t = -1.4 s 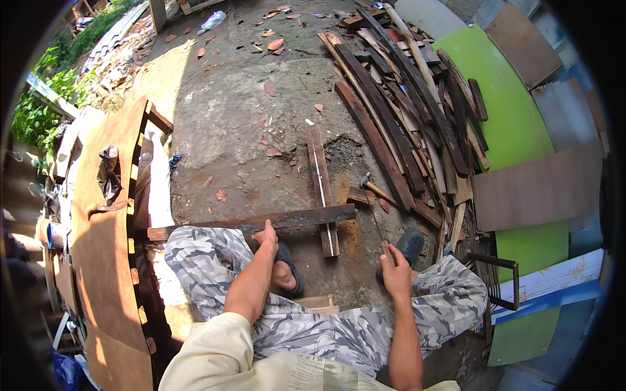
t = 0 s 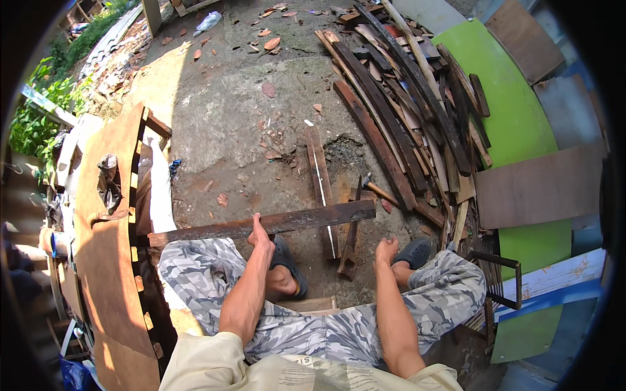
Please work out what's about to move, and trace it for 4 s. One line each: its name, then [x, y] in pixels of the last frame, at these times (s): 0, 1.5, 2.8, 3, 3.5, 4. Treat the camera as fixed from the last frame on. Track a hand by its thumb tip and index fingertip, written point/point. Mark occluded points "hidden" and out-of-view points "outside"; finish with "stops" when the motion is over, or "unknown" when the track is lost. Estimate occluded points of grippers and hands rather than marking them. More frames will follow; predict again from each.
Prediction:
long dark wooden beam: [266, 224] [324, 228] [305, 184] [304, 181] [298, 177] [320, 148]
left hand: [256, 212]/[262, 220] [314, 218]/[315, 221] [335, 221]/[318, 225] [337, 219]/[320, 222] [333, 225]/[327, 227] [339, 199]/[335, 199]
right hand: [381, 237]/[392, 232] [440, 235]/[444, 217] [335, 274]/[348, 272] [334, 273]/[352, 268] [333, 281]/[354, 268] [336, 253]/[357, 245]

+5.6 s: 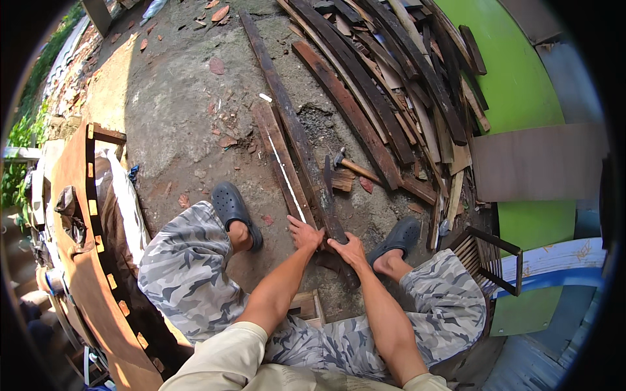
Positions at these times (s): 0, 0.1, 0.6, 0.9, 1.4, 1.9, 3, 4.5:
long dark wooden beam: [294, 132] [294, 131] [288, 126] [286, 123] [292, 125] [291, 131] [287, 119] [286, 112]
hand saw with wooden handle: [329, 186] [329, 186] [329, 186] [329, 186] [329, 186] [329, 186] [332, 216] [365, 207]
left hand: [323, 230]/[286, 216] [319, 229]/[283, 213] [313, 231]/[281, 214] [312, 235]/[281, 220] [304, 196]/[279, 190] [301, 182]/[275, 182] [306, 215]/[277, 204] [299, 178]/[272, 166]
right hand: [328, 241]/[344, 234] [327, 241]/[341, 234] [320, 239]/[332, 234] [319, 232]/[332, 226] [311, 207]/[322, 206] [322, 213]/[327, 211] [348, 252]/[355, 245] [320, 228]/[336, 221]

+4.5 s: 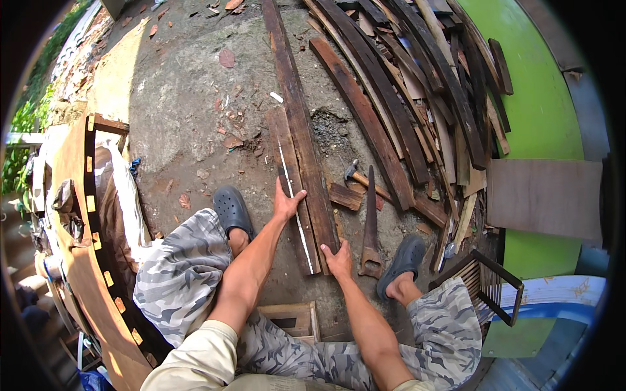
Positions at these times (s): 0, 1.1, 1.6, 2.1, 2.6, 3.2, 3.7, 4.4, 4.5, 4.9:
long dark wooden beam: [298, 119] [315, 133] [302, 119] [300, 124] [293, 125] [293, 130] [292, 130] [293, 142] stops
short plank with white stripe: [292, 190] [295, 193] [294, 189] [290, 193] [277, 202] [277, 203] [287, 198] [286, 199] [286, 198] [280, 200]
left hand: [306, 192]/[279, 175] [303, 193]/[278, 179] [303, 176]/[267, 167] [297, 174]/[263, 154] [285, 176]/[254, 173] [278, 174]/[263, 176] [286, 170]/[275, 169] [308, 234]/[288, 222] [312, 245]/[290, 232] [300, 250]/[278, 240]
right hand: [323, 245]/[340, 238] [345, 244]/[360, 237] [331, 245]/[347, 236] [324, 248]/[341, 238] [312, 251]/[327, 238] [314, 233]/[326, 217] [314, 235]/[321, 215] [325, 258]/[325, 257] [327, 260]/[323, 261] [322, 262]/[309, 266]

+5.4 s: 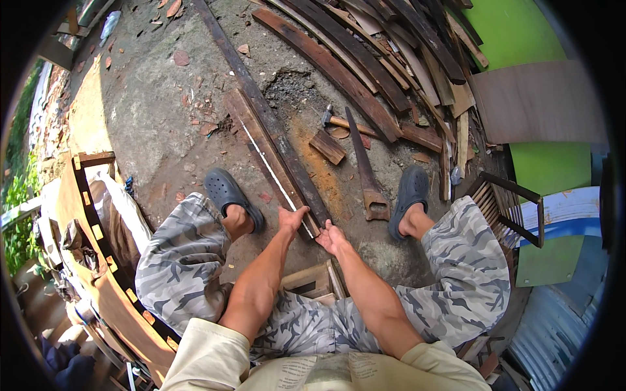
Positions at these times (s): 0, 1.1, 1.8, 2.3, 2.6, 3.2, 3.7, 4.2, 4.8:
long dark wooden beam: [262, 109] [261, 102] [258, 97] [253, 99] [252, 100] [253, 101] [253, 96] [262, 83] [252, 64]
hand saw with wooden handle: [366, 171] [366, 171] [366, 171] [363, 167] [362, 170] [361, 167] [360, 169] [368, 174] [331, 138]
short plank with white stripe: [270, 164] [278, 166] [278, 160] [271, 162] [267, 164] [268, 163] [274, 163] [281, 154] [284, 147]
left hand: [307, 207]/[287, 205] [284, 144]/[258, 147] [297, 169]/[270, 167] [300, 201]/[289, 170] [302, 198]/[287, 163] [290, 204]/[291, 166] [292, 201]/[295, 168] [297, 182]/[301, 170] [239, 157]/[236, 163]
right hand: [327, 218]/[318, 222] [333, 218]/[323, 223] [333, 209]/[342, 209] [369, 201]/[377, 196] [392, 175]/[392, 182] [363, 214]/[368, 212] [356, 219]/[362, 215] [371, 198]/[370, 202] [340, 154]/[343, 166]

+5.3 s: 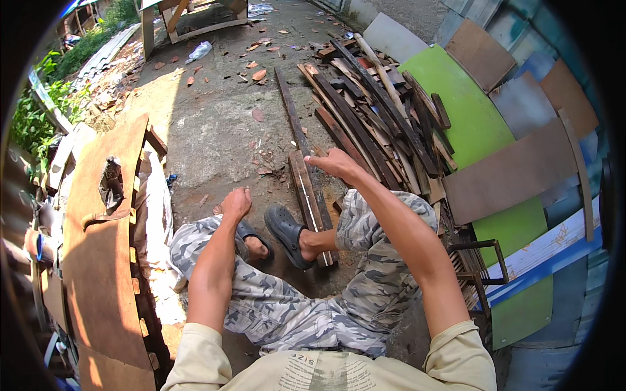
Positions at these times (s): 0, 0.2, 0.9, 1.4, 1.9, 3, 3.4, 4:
hand saw with wooden handle: [318, 152] [297, 157] [305, 118] [304, 128] [302, 130] [314, 136] stops
left hand: [249, 190]/[243, 196] [235, 200]/[230, 203] [244, 181]/[239, 178] [268, 181]/[260, 170] [266, 179]/[257, 171] [267, 180]/[256, 176] [265, 160]/[264, 161] [286, 120]/[296, 115]
right hand: [307, 160]/[326, 166] [290, 180]/[306, 166] [295, 151]/[303, 141] [297, 159]/[303, 151] [286, 156]/[296, 149] [292, 157]/[300, 152] stops

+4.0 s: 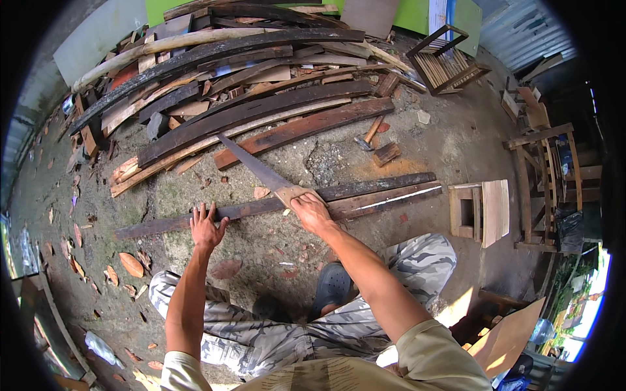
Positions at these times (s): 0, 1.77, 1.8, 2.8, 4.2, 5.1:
long dark wooden beam: [274, 204] [266, 210] [265, 210] [253, 210] stops
hand saw with wooden handle: [267, 176] [274, 201] [275, 204] [253, 218] [229, 225] [225, 239]
left hand: [228, 219]/[214, 201] [219, 230]/[210, 211] [217, 230]/[210, 211] [218, 228]/[214, 208] [220, 215]/[212, 207] [219, 216]/[211, 208]
right hand: [303, 212]/[297, 204] [299, 257]/[296, 243] [298, 260]/[296, 247] [253, 268]/[260, 262] [235, 263]/[236, 274] [226, 269]/[232, 276]

